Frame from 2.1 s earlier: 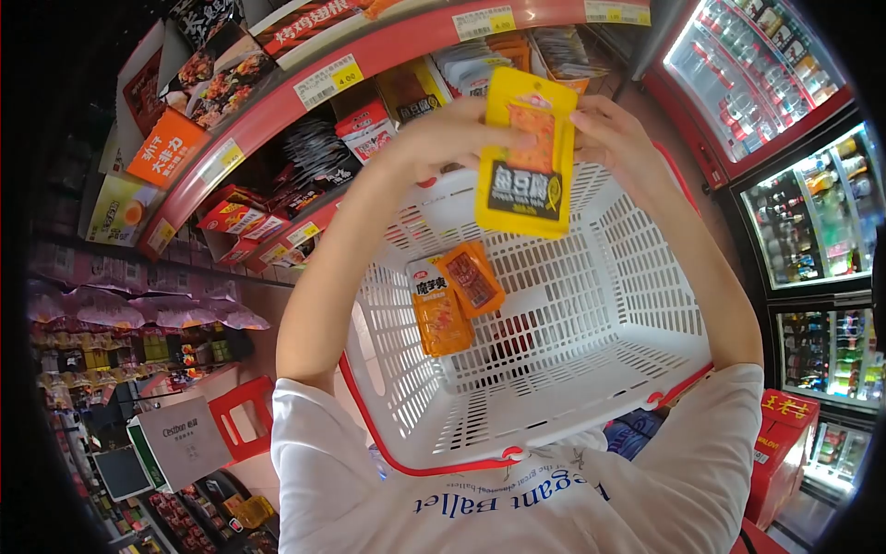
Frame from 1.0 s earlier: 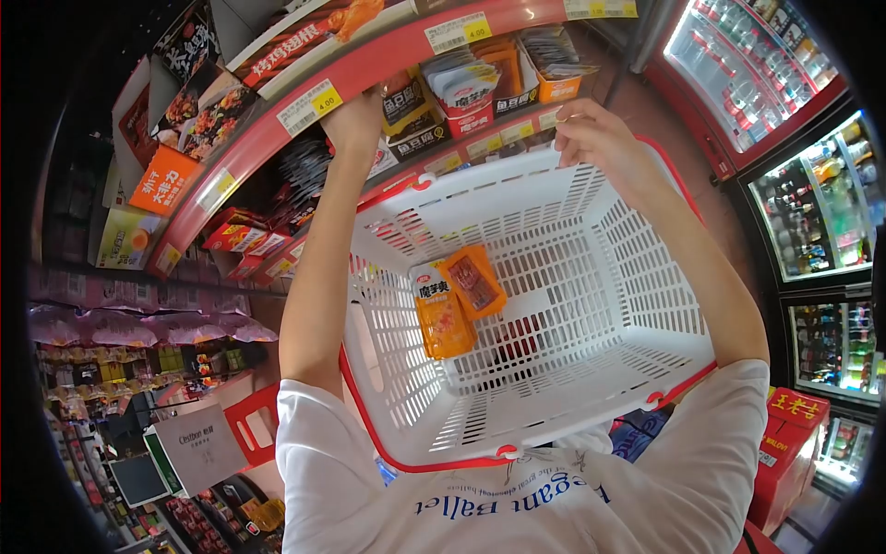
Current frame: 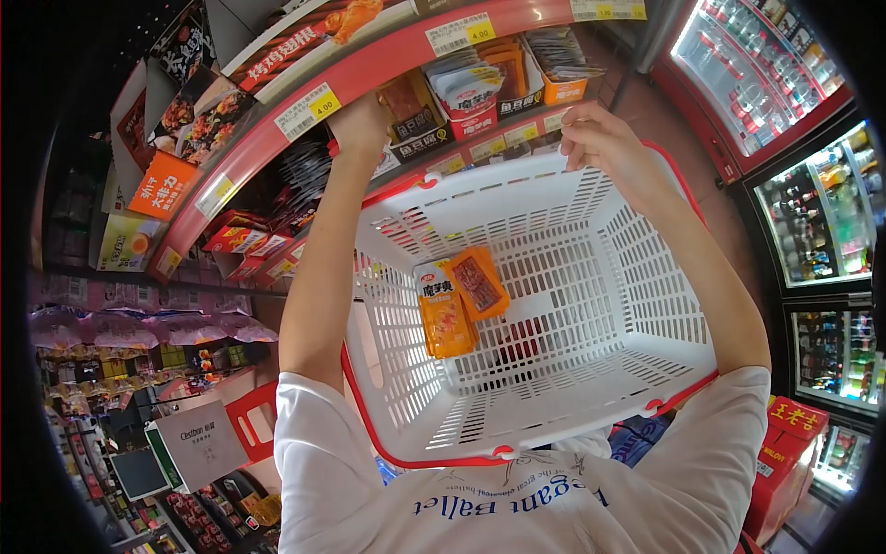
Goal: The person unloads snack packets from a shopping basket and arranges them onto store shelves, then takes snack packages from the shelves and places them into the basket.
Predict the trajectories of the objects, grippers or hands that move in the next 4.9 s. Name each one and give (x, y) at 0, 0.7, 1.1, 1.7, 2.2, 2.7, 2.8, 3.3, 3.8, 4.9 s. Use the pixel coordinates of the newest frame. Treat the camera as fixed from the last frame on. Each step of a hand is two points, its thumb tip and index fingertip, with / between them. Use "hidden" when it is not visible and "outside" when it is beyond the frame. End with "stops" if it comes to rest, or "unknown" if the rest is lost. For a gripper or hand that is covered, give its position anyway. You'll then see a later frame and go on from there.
orange snack packets: (478, 284) (478, 284) (478, 284) (478, 284) (482, 303) (475, 304) (476, 304) (506, 299) (546, 173) (545, 72)
left hand: (373, 93)/(363, 69) (403, 112)/(400, 93) (402, 121)/(394, 120) (513, 151)/(522, 144) (507, 275)/(513, 270) (482, 277)/(496, 269) (484, 275)/(495, 269) (499, 311)/(496, 281) (522, 121)/(520, 135) (517, 186)/(521, 159)

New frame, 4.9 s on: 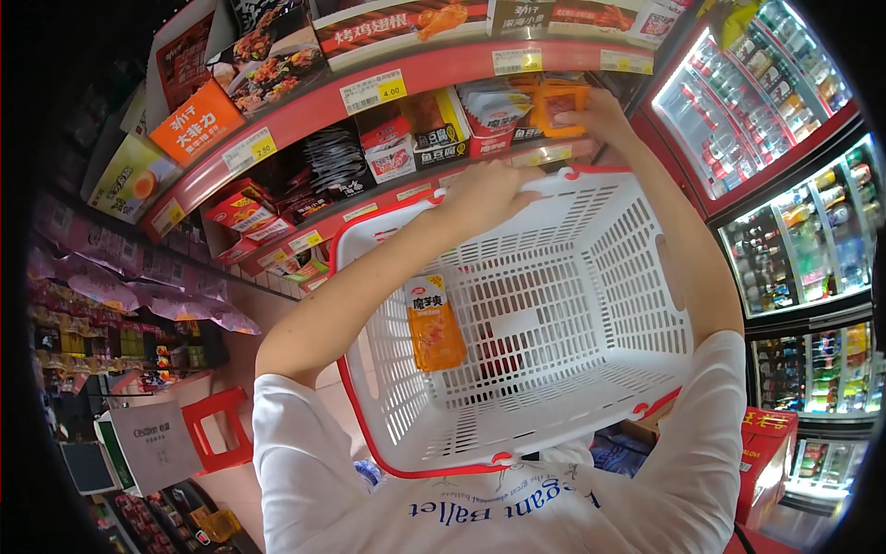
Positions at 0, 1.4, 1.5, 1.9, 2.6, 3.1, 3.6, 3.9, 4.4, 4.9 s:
orange snack packets: (559, 108) (530, 89) stops
orange and white konjac packets: (433, 321) (433, 321) (433, 321) (433, 321) (433, 321) (431, 325) (431, 330) (453, 319) (558, 135) (588, 103)
left hand: (538, 198)/(541, 177) (541, 199)/(546, 179) (542, 199)/(546, 180) (539, 200)/(542, 180) (538, 201)/(537, 178) (535, 196)/(537, 177) (531, 195)/(535, 177) (536, 172)/(535, 177) (525, 121)/(555, 137) (559, 150)/(538, 124)
right hand: (556, 115)/(561, 102) (540, 110)/(548, 78) (542, 103)/(547, 73) (549, 94)/(544, 92) (485, 274)/(481, 266) (438, 317)/(448, 297) (429, 331)/(436, 301) (463, 328)/(442, 294) (569, 162)/(551, 121) (592, 125)/(576, 97)

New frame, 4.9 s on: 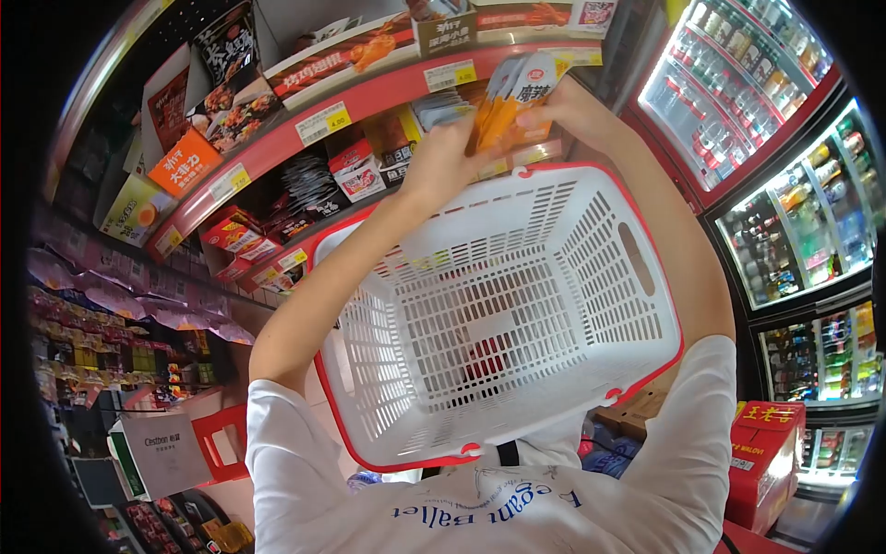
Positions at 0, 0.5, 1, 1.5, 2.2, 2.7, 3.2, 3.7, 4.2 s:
orange and white konjac packets: (514, 102) (577, 122) (557, 113) (553, 102) (545, 97) stops
left hand: (499, 153)/(479, 131) (550, 152)/(540, 131) (538, 131)/(525, 113) (527, 122)/(522, 97) (526, 137)/(522, 121) (527, 152)/(527, 143) (533, 145)/(531, 138) (537, 118)/(536, 111) (544, 134)/(541, 128)
right hand: (522, 124)/(508, 100) (576, 134)/(566, 112) (556, 120)/(560, 110) (559, 107)/(562, 99) (560, 103)/(567, 93) (553, 105)/(563, 89) (541, 115)/(550, 94) (549, 103)/(570, 95) (552, 105)/(568, 98)

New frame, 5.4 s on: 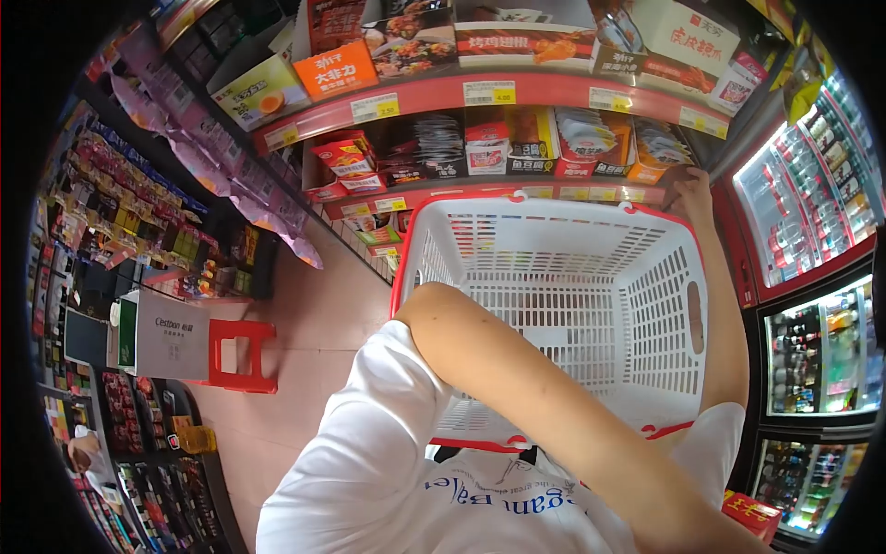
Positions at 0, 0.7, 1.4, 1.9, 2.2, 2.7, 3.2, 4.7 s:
red snack packets with yellow corner: (345, 154) (345, 154) (345, 154) (345, 154) (345, 154) (344, 152) (357, 151) (362, 250)
right hand: (675, 180)/(687, 168) (646, 205)/(641, 203) (661, 198)/(655, 202) (683, 165)/(685, 165) (515, 215)/(507, 204) (337, 199)/(333, 178) (344, 176)/(349, 143) (376, 238)/(355, 205)

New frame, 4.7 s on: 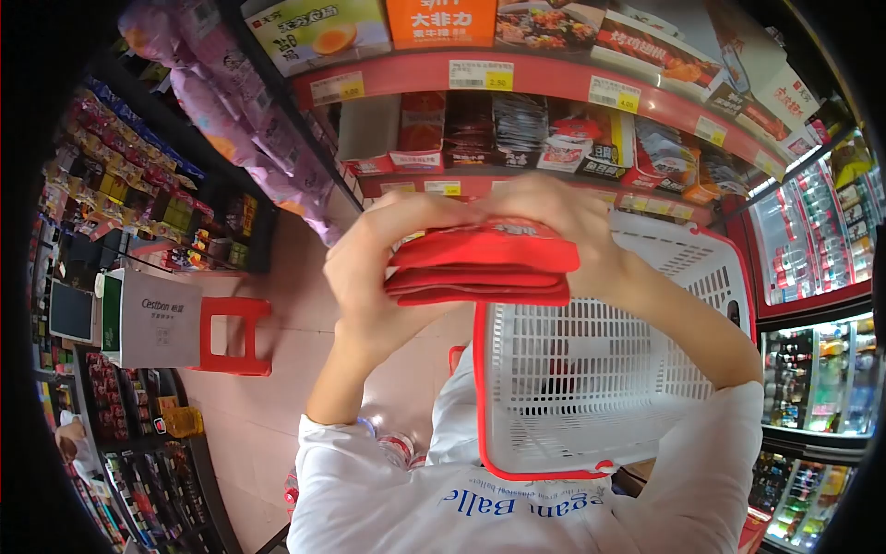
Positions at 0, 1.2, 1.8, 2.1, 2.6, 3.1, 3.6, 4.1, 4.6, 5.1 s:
red snack packets with yellow corner: (482, 265) (522, 324) stops
left hand: (492, 271)/(454, 213) (545, 265)/(549, 251) (436, 159)/(439, 134) (435, 85)/(435, 72) (440, 77)/(436, 65) (434, 71)/(430, 61) (433, 72)/(430, 61) (443, 83)/(438, 68) (440, 83)/(432, 66) (416, 112)/(419, 83)
right hand: (497, 250)/(496, 207) (523, 314)/(547, 342) (523, 287)/(538, 275) (534, 131)/(539, 123) (529, 119)/(532, 115) (571, 95)/(573, 118) (569, 100)/(572, 112) (485, 116)/(490, 92) (430, 117)/(441, 81) (417, 119)/(427, 85)

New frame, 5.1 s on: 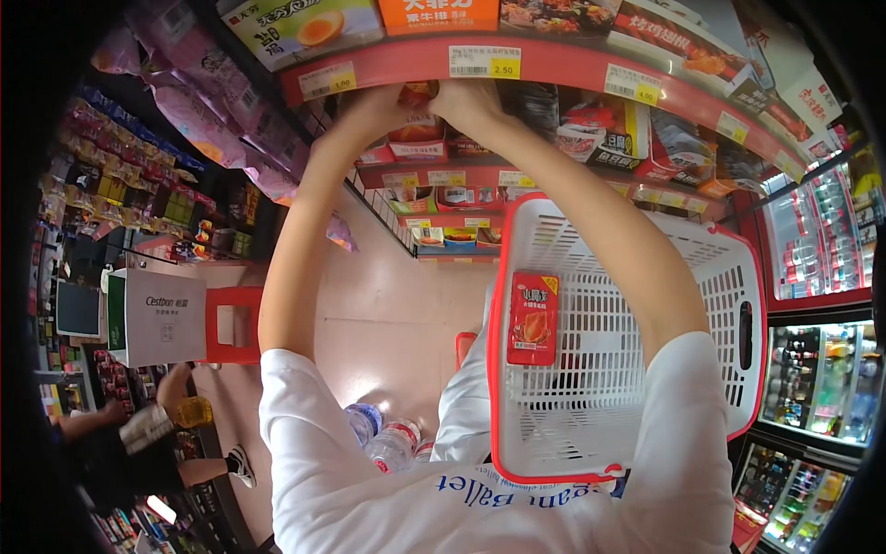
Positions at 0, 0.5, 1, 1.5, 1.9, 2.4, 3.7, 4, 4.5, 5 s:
red spicy strip packets with blue band: (417, 105) (398, 133) (460, 248) (625, 318) (591, 324) (579, 326) (582, 319) stops
left hand: (417, 100)/(420, 69) (373, 147)/(396, 123) (455, 270)/(482, 255) (636, 288)/(649, 259) (599, 293)/(609, 283) (615, 309)/(625, 289) (480, 187)/(460, 142) (471, 178)/(448, 135) (472, 180)/(447, 137) (469, 163)/(455, 143)
right hand: (419, 107)/(429, 70) (423, 136)/(407, 101) (517, 255)/(544, 193) (624, 330)/(629, 296) (594, 330)/(587, 310) (588, 331)/(601, 284) (480, 135)/(470, 114) (478, 138)/(470, 111) (473, 133)/(454, 108) (476, 150)/(464, 111)

